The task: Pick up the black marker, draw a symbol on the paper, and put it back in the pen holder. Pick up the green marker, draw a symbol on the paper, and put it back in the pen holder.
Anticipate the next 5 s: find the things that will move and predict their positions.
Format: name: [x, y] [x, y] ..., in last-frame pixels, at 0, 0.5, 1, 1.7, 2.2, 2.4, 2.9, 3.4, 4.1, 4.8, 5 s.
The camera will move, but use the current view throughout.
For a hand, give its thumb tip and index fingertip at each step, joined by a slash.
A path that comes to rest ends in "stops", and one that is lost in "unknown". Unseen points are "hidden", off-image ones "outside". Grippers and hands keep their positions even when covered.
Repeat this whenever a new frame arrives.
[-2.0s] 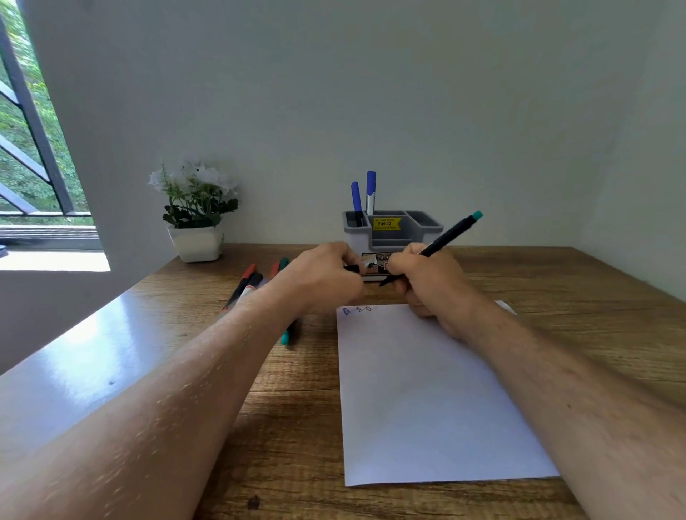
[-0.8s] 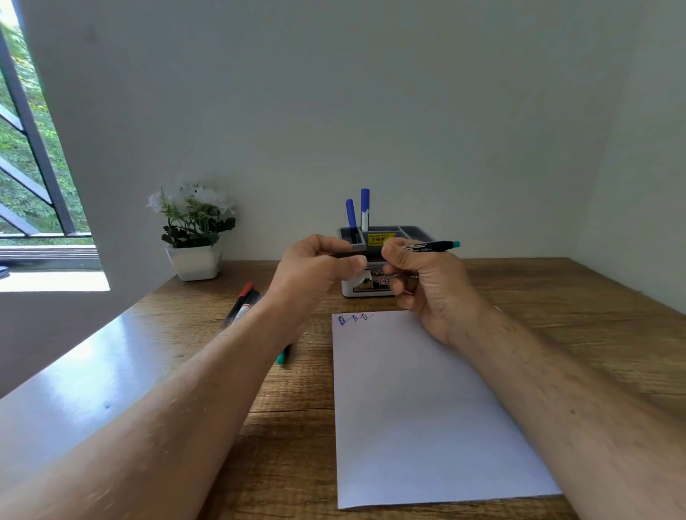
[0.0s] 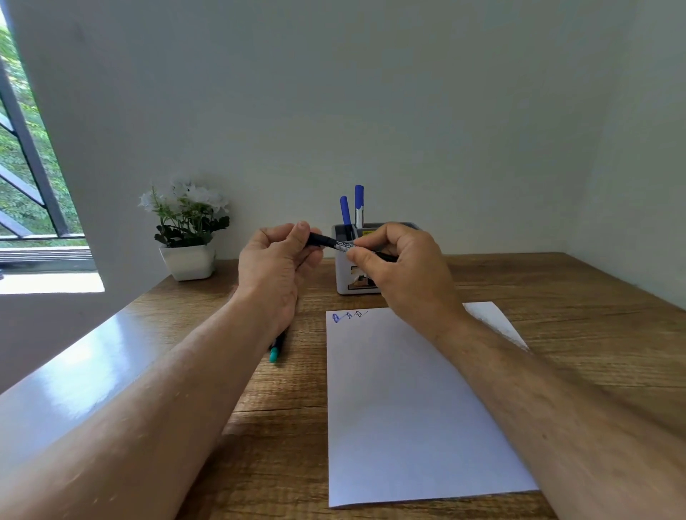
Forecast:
black marker: [352, 249] [350, 249] [343, 229] [414, 191] [416, 212] [405, 215] stops
green marker: [279, 344] [279, 344] [279, 344] [279, 344] [279, 344] [279, 344] [279, 344] [282, 342] [328, 270] [365, 235] [368, 237]
left hand: [301, 224]/[294, 226] [307, 224]/[299, 222] [333, 217]/[298, 188] [407, 179]/[401, 146] [415, 219]/[408, 175] [404, 206]/[397, 175] [319, 265]/[303, 260] [315, 311]/[291, 289] [333, 231]/[323, 210] [340, 209]/[341, 209] [345, 216]/[346, 215]
right hand: [349, 246]/[353, 244] [359, 235]/[355, 255] [387, 228]/[375, 257] [388, 264]/[384, 288] [388, 266]/[382, 284] [385, 268]/[380, 287] [378, 261]/[371, 280] [376, 261]/[376, 285] [372, 242]/[362, 267] [357, 237]/[352, 228] [357, 238]/[353, 239]

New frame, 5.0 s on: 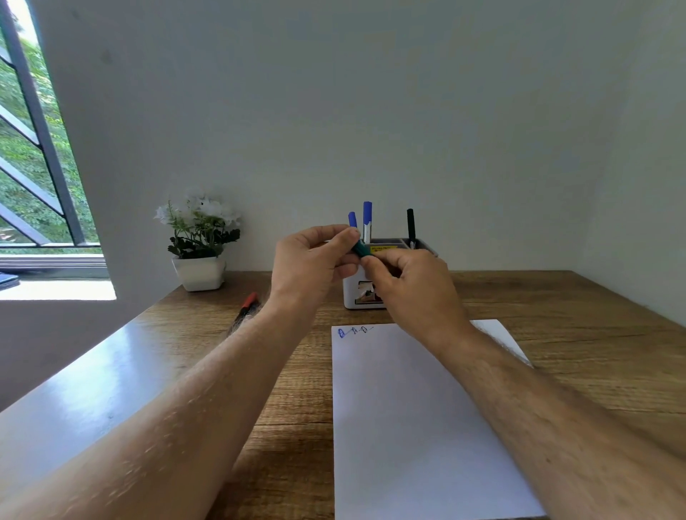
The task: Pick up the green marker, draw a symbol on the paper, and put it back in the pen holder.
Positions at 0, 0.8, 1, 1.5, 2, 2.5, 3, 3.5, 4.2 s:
green marker: [377, 258] [398, 256] [396, 238] [402, 265] [431, 279] [411, 292] stops
left hand: [354, 233]/[354, 232] [323, 236]/[319, 232] [318, 237]/[330, 221] [341, 278]/[351, 268] [372, 337]/[369, 321] [365, 344]/[364, 330] stops
right hand: [365, 254]/[360, 255] [386, 253]/[381, 256] [387, 240]/[376, 243] [408, 244]/[393, 226] [389, 277]/[385, 291] [374, 313]/[388, 324] [374, 313]/[388, 324] [374, 310]/[385, 326] [377, 309]/[391, 322]

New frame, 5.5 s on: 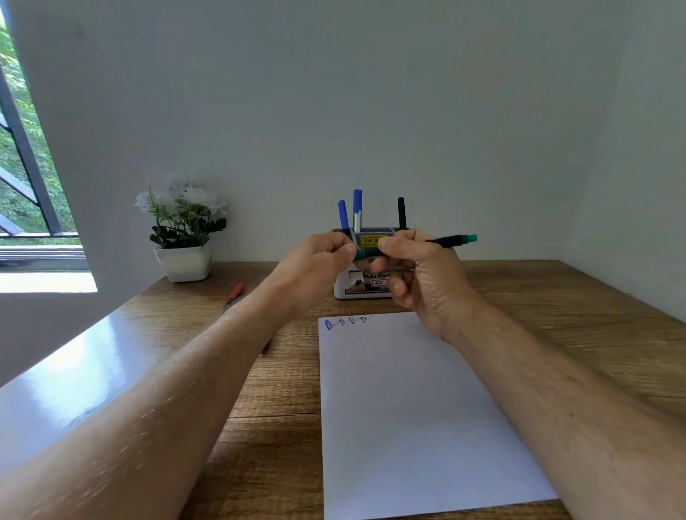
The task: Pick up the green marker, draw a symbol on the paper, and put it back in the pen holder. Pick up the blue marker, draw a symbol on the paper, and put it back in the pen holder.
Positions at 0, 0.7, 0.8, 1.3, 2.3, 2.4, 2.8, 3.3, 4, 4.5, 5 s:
green marker: [413, 247] [357, 249] [356, 249] [362, 260] [322, 165] [325, 171] [330, 203] [339, 216] [337, 225] stops
left hand: [352, 244]/[362, 259] [305, 215]/[298, 222] [305, 217]/[298, 224] [315, 232]/[310, 234] [322, 165]/[301, 122] [326, 168]/[313, 125] [332, 200]/[321, 160] [334, 225]/[332, 187] [315, 205]/[295, 177] [276, 280]/[276, 272] [289, 290]/[287, 280]
right hand: [378, 241]/[383, 244] [362, 254]/[362, 244] [359, 255]/[358, 246] [365, 256]/[364, 258] [383, 246]/[379, 254] [382, 246]/[380, 257] [374, 250]/[374, 257] [370, 252]/[372, 260] [365, 254]/[367, 263] [356, 261]/[361, 269] [352, 266]/[359, 274]

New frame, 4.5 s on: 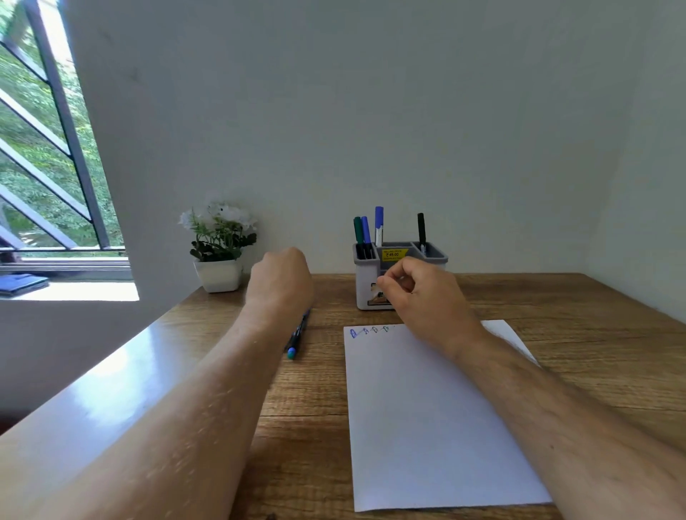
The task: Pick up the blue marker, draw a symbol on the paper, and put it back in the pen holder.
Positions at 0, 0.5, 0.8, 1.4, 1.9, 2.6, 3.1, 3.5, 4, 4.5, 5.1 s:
blue marker with black barrel: [299, 332] [299, 332] [305, 347] [351, 252] [379, 240] [398, 243] [410, 244] [423, 240] [421, 247] [439, 271] [448, 279]
left hand: [303, 291]/[303, 284] [314, 301]/[313, 291] [323, 301]/[316, 294] [363, 231]/[348, 190] [376, 231]/[355, 199] [381, 230]/[362, 213] [371, 228]/[368, 218] [372, 225]/[376, 224] [347, 221]/[341, 219] [325, 210]/[348, 224] [361, 252]/[361, 287]
right hand: [378, 275]/[383, 282] [374, 280]/[380, 287] [374, 280]/[381, 287] [381, 271]/[382, 277] [383, 258]/[383, 249] [384, 251]/[383, 243] [381, 249]/[377, 246] [381, 243]/[382, 257] [399, 247]/[392, 263] [417, 245]/[414, 235] [398, 287]/[395, 291]

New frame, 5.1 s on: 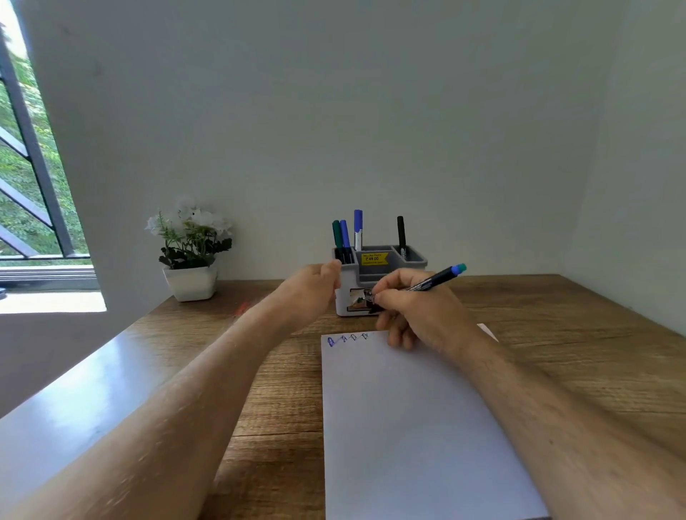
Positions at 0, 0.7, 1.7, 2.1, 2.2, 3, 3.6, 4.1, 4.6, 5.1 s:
blue marker with black barrel: [420, 286] [408, 300] [408, 298] [408, 299] [410, 297] [420, 273] [403, 268] [382, 261] [366, 280] [353, 268]
left hand: [339, 256]/[339, 293] [361, 354]/[360, 341] [359, 353]/[359, 340] [360, 352]/[362, 340] [359, 353]/[362, 341] [347, 272]/[346, 275] [364, 276]/[364, 270] [331, 239]/[321, 239] [318, 241]/[314, 243] [343, 249]/[316, 231]
right hand: [377, 292]/[374, 296] [371, 320]/[385, 330] [372, 321]/[388, 328] [374, 322]/[389, 328] [376, 319]/[391, 324] [385, 273]/[379, 274] [382, 263]/[381, 266] [384, 257]/[372, 253] [352, 276]/[362, 280] [361, 266]/[364, 281]

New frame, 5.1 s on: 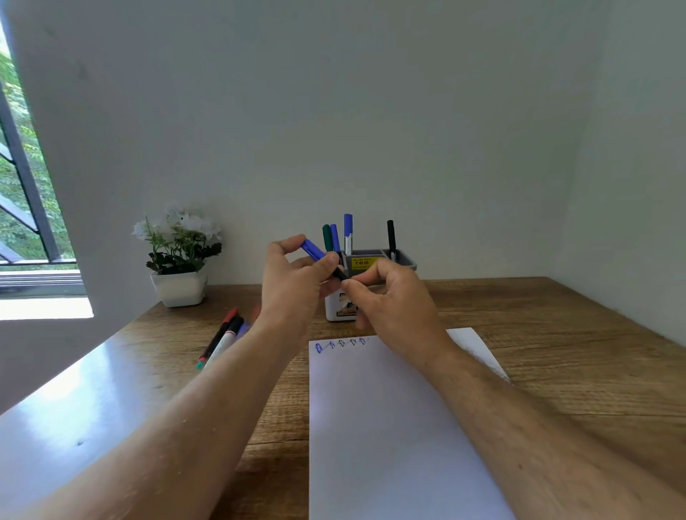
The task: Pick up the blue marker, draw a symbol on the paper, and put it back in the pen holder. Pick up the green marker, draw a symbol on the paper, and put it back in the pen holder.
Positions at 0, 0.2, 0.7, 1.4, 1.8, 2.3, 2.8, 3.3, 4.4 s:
blue marker with black barrel: [341, 274] [337, 251] [385, 207] [395, 250] stops
green marker: [266, 306] [266, 306] [266, 306] [266, 306] hidden hidden hidden hidden [354, 249]
left hand: [331, 256]/[304, 237] [328, 230]/[298, 206] [382, 191]/[364, 167] [383, 225]/[383, 188] [313, 206]/[326, 167] [262, 283]/[280, 276] [266, 312]/[276, 308] [290, 320]/[284, 311] [358, 269]/[351, 244]
right hand: [349, 273]/[352, 287] [392, 264]/[380, 292] [397, 270]/[392, 301] [382, 276]/[378, 300] [381, 278]/[381, 306] [373, 283]/[380, 315] [372, 282]/[378, 315] [373, 281]/[377, 314] [362, 248]/[348, 241]

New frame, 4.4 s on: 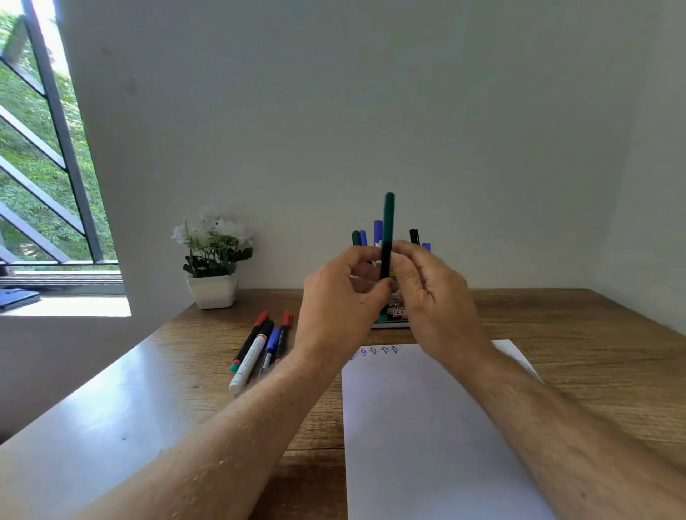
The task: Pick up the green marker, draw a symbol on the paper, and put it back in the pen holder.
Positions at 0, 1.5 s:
green marker: [386, 255] [394, 276]
left hand: [392, 276]/[385, 250] [350, 245]/[361, 257]
right hand: [397, 255]/[382, 248] [373, 267]/[380, 278]

